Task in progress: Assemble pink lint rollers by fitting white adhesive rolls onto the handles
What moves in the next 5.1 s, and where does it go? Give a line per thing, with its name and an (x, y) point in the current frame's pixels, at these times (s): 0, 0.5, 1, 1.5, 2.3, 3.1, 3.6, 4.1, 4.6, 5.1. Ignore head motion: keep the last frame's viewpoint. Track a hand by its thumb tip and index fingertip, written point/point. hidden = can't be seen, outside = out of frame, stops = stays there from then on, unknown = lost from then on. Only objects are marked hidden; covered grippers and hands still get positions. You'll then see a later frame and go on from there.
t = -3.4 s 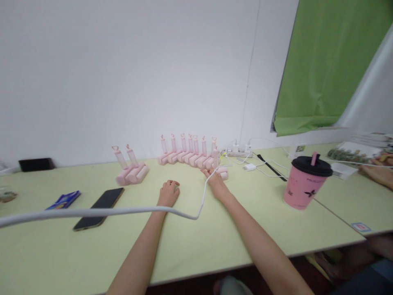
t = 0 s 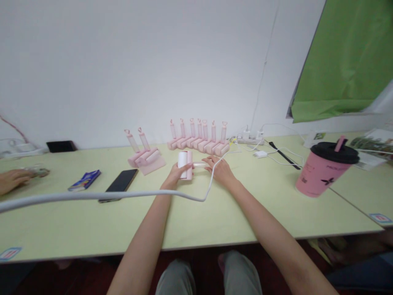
pink lint roller handle: (199, 165) (204, 166) (215, 158) (206, 167) (206, 171) (203, 161) (210, 155) stops
white adhesive roll: (184, 164) (188, 160) (178, 157) (175, 162) (168, 167) (168, 167) (165, 168) (197, 159) (202, 165) (201, 169)
left hand: (193, 164)/(192, 165) (196, 164)/(189, 164) (184, 161)/(174, 158) (184, 167)/(177, 157) (205, 176)/(199, 175) (197, 166)/(202, 162) (179, 163)/(175, 154) (200, 162)/(195, 156) (206, 170)/(203, 158) (203, 175)/(205, 163)
right hand: (206, 169)/(203, 161) (204, 171)/(211, 168) (218, 162)/(221, 160) (217, 168)/(210, 163) (210, 172)/(211, 172) (220, 165)/(217, 160) (221, 164)/(222, 158) (220, 159)/(222, 158) (206, 158)/(201, 154) (205, 171)/(202, 170)

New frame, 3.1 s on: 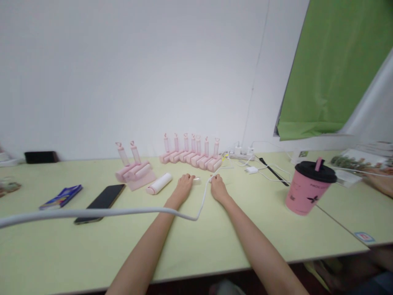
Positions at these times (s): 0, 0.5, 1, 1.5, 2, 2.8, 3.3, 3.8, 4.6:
pink lint roller handle: (196, 179) (203, 175) stops
white adhesive roll: (160, 184) (156, 185) (190, 176) (195, 182) (194, 187) (197, 189) (192, 184) (188, 180) (193, 190)
left hand: (190, 183)/(195, 178) (172, 178)/(168, 169) (193, 178)/(188, 173) (199, 187)/(196, 174) (196, 193)/(198, 180) (200, 197)/(202, 187) (194, 190)/(193, 178) (191, 184)/(188, 173) (197, 196)/(198, 185)
right hand: (214, 181)/(211, 176) (215, 180)/(216, 174) (214, 175)/(215, 175) (199, 175)/(194, 171) (198, 188)/(195, 186) (203, 193)/(201, 195) (200, 193)/(197, 192) (208, 183)/(206, 183) (199, 190)/(195, 185)

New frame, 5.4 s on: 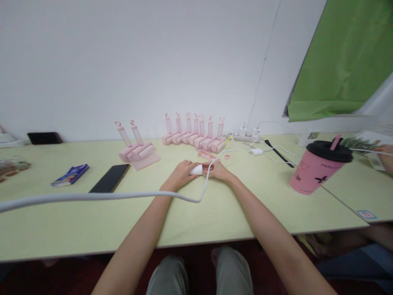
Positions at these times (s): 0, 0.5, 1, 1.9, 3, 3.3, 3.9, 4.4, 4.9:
white adhesive roll: (196, 170) (196, 169) (198, 167) (200, 160) (197, 161) (196, 164) (193, 167) (195, 160) (195, 160)
pink roller end cap: hidden hidden hidden (189, 158) (184, 158) (180, 160) (177, 167) stops
left hand: (200, 176)/(201, 166) (199, 176)/(200, 166) (201, 173)/(198, 166) (190, 159)/(191, 153) (182, 153)/(186, 155) (182, 158)/(183, 156) (178, 168)/(176, 162) (178, 165)/(176, 162) (169, 158)/(169, 156)
right hand: (202, 174)/(199, 167) (203, 173)/(199, 167) (203, 169)/(199, 160) (207, 161)/(203, 155) unknown

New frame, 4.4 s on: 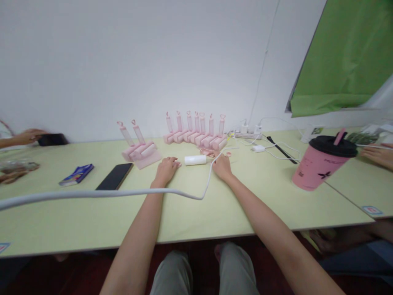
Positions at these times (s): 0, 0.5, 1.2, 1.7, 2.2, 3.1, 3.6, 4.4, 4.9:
pink roller end cap: (211, 166) (211, 166) (212, 162) (207, 162) (204, 160) (197, 154) (195, 157) hidden hidden
left hand: (179, 163)/(178, 160) (170, 156)/(170, 154) (174, 157)/(174, 154) (196, 166)/(200, 155) (198, 165)/(197, 155) (202, 163)/(199, 154) (200, 163)/(197, 155) (192, 154)/(196, 159) (186, 157)/(184, 158)
right hand: (214, 161)/(210, 155) (217, 153)/(217, 152) (210, 165)/(210, 162) (207, 166)/(205, 165) unknown

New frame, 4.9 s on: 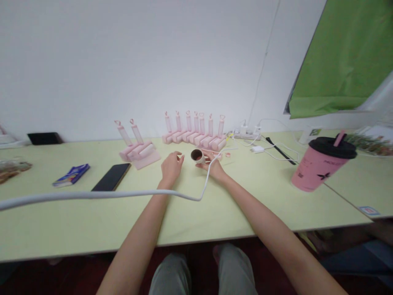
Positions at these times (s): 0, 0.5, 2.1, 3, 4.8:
white adhesive roll: (198, 157) (199, 157) (197, 163) (203, 159) (202, 164)
pink roller end cap: (179, 157) (176, 160) (197, 154) (194, 159) hidden
left hand: (186, 158)/(184, 158) (182, 159)/(175, 152) (203, 166)/(200, 150) (197, 162)/(194, 154) (192, 152)/(193, 152)
right hand: (197, 165)/(199, 154) (197, 167)/(197, 158) (198, 167)/(198, 165) unknown

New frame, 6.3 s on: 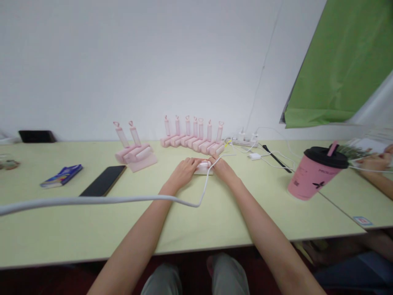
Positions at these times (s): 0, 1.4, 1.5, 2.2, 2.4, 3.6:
left hand: (198, 169)/(201, 164) (210, 178)/(202, 175) (210, 178)/(202, 176) (210, 177)/(202, 173) (209, 177)/(201, 173) (198, 172)/(200, 163)
right hand: (209, 164)/(207, 163) (211, 173)/(213, 172) (212, 174)/(212, 173) (211, 174)/(212, 171) (209, 171)/(211, 169) (228, 159)/(230, 156)

